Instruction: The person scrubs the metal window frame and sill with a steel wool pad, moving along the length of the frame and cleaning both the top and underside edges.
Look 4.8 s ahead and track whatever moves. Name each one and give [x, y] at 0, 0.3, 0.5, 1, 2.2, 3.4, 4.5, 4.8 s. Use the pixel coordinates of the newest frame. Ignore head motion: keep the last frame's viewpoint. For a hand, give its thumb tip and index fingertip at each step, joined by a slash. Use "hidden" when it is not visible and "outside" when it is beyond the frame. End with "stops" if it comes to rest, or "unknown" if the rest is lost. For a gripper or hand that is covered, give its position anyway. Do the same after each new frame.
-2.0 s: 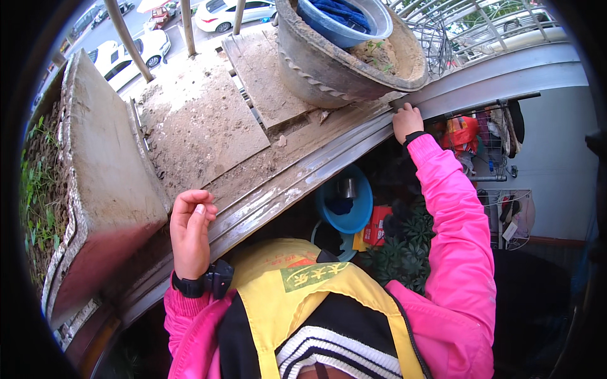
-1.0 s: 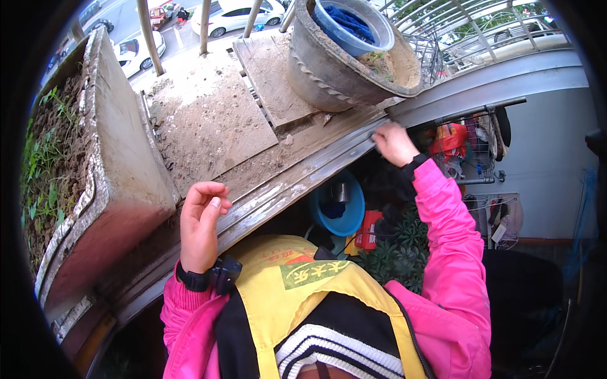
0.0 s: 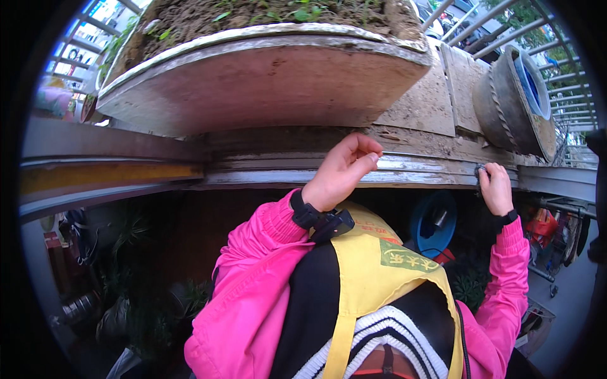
steel wool pad: [481, 171] [406, 159] [337, 158] [309, 177] [286, 162] [217, 152] [251, 153] [218, 162]
left hand: [373, 156]/[377, 149] [351, 169]/[352, 148] [334, 173]/[335, 147] [293, 177]/[292, 168] [175, 133]/[185, 124] [206, 196]/[211, 197] stops
right hand: [485, 167]/[488, 168] [410, 160]/[414, 157] [341, 161]/[345, 157] [306, 197]/[307, 162] [289, 179]/[286, 151] [226, 163]/[219, 151] [255, 160]/[253, 148] [227, 164]/[221, 154]

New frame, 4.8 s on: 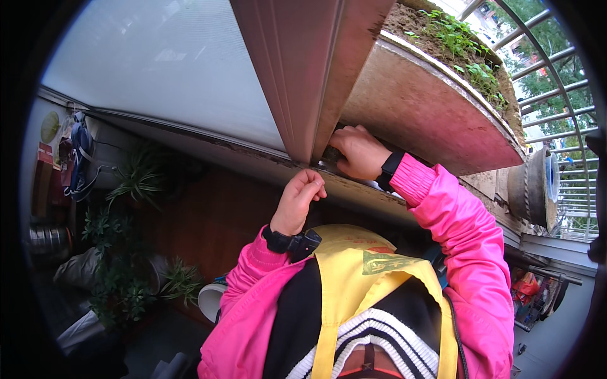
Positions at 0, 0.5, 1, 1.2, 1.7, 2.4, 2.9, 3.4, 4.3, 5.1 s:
steel wool pad: [331, 154] [332, 152] [326, 147] [324, 145] [319, 140] hidden hidden [437, 195] [450, 200] [330, 146]
left hand: [317, 180]/[321, 184] [315, 181]/[318, 185] [320, 183]/[322, 187] [319, 184]/[321, 187] [322, 183]/[324, 186] [320, 182]/[321, 185] [327, 189]/[328, 193] [355, 187]/[356, 189] [350, 178]/[352, 181] [319, 188]/[321, 190]
right hand: [342, 160]/[336, 149] [339, 154]/[334, 145] [333, 151]/[332, 144] [333, 149]/[331, 145] [325, 145]/[321, 142] [327, 157]/[328, 157] [351, 167]/[351, 167] [441, 206]/[443, 200] [454, 208]/[453, 198] [341, 157]/[338, 156]

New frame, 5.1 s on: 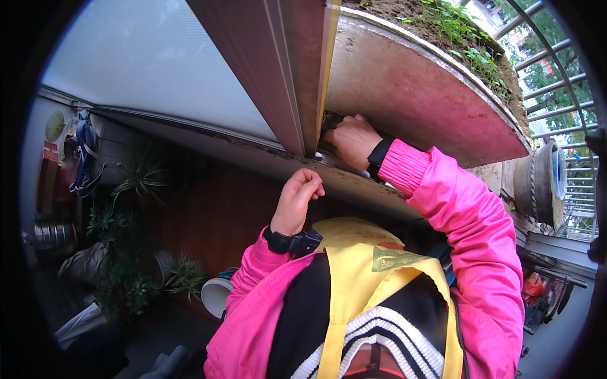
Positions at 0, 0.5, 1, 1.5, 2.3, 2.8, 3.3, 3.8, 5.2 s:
steel wool pad: [328, 138] [380, 163] [330, 141] [396, 167] [330, 164] [323, 165] [335, 167] [316, 160] [404, 178]
sliding window sash with yellow strip: [218, 76] [218, 76] [218, 76] [218, 76] [218, 76] [218, 76] [207, 68] [200, 63] [200, 63]
left hand: [315, 180]/[318, 182] [322, 177]/[326, 180] [310, 181]/[314, 183] [315, 175]/[317, 177] [304, 176]/[307, 177] [318, 176]/[325, 163] [314, 159]/[317, 134] [274, 179]/[279, 167] [309, 181]/[315, 171]
right hand: [340, 149]/[337, 148] [384, 170]/[386, 163] [336, 150]/[324, 142] [398, 175]/[391, 169] [343, 175]/[338, 166] [332, 172]/[327, 164] [341, 173]/[338, 166] [325, 168]/[315, 159] [408, 195]/[408, 191]

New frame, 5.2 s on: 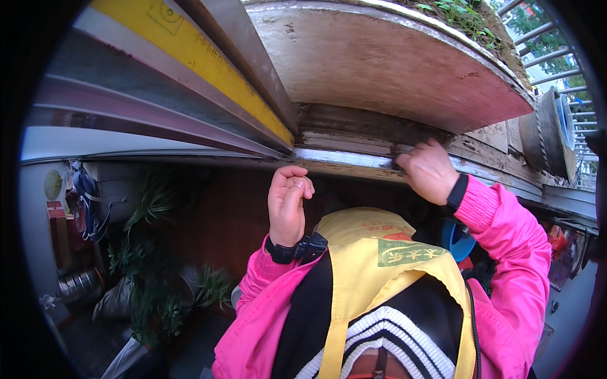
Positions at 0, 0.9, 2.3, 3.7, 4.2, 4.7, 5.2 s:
steel wool pad: [401, 154] hidden [426, 162] [478, 174] [406, 166] hidden hidden
left hand: [299, 182]/[302, 170] [296, 178]/[299, 168] [327, 152]/[333, 145] [343, 151]/[349, 147] [339, 144]/[344, 138] [334, 140]/[338, 136] [342, 140]/[346, 135]
right hand: [409, 172]/[409, 168] [320, 146]/[319, 146] [431, 167]/[420, 154] [477, 183]/[476, 171] [406, 178]/[402, 164] [361, 145]/[366, 134] [379, 151]/[381, 148]

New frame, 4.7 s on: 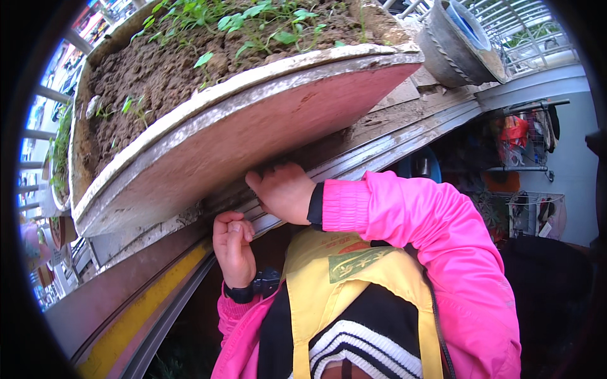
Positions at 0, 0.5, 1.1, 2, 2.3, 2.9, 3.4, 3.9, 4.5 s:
steel wool pad: hidden hidden [389, 141] [389, 152] [405, 142] [400, 146] [397, 149] [410, 142] [425, 133]
left hand: [236, 223]/[239, 215] [243, 218]/[244, 209] [256, 208]/[256, 198] [258, 209]/[259, 200] [256, 208]/[255, 198] [241, 228]/[239, 216] [248, 225]/[248, 213] [261, 221]/[263, 212] [354, 152]/[354, 144]
right hand: [267, 198]/[264, 187] [287, 190]/[287, 186] [390, 148]/[392, 136] [395, 155]/[390, 149] [411, 149]/[404, 140] [282, 222]/[281, 219] [404, 157]/[402, 153] [334, 194]/[333, 193] [435, 141]/[430, 137]

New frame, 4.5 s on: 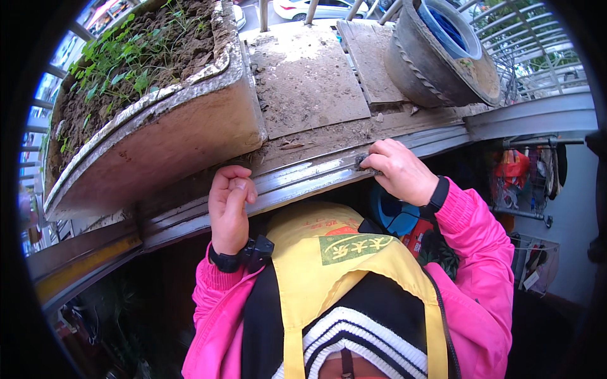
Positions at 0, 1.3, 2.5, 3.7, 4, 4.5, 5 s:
steel wool pad: [363, 162] [404, 146] [420, 149] [423, 152] [400, 157] [457, 141] [455, 149]
left hand: [243, 182]/[246, 172] [312, 153]/[317, 145] [312, 138]/[315, 131] stops
right hand: [376, 173]/[368, 167] [410, 152]/[406, 143] [420, 152]/[416, 145] [423, 155]/[421, 149] [401, 161]/[399, 154] [450, 144]/[451, 141] [452, 152]/[454, 148]

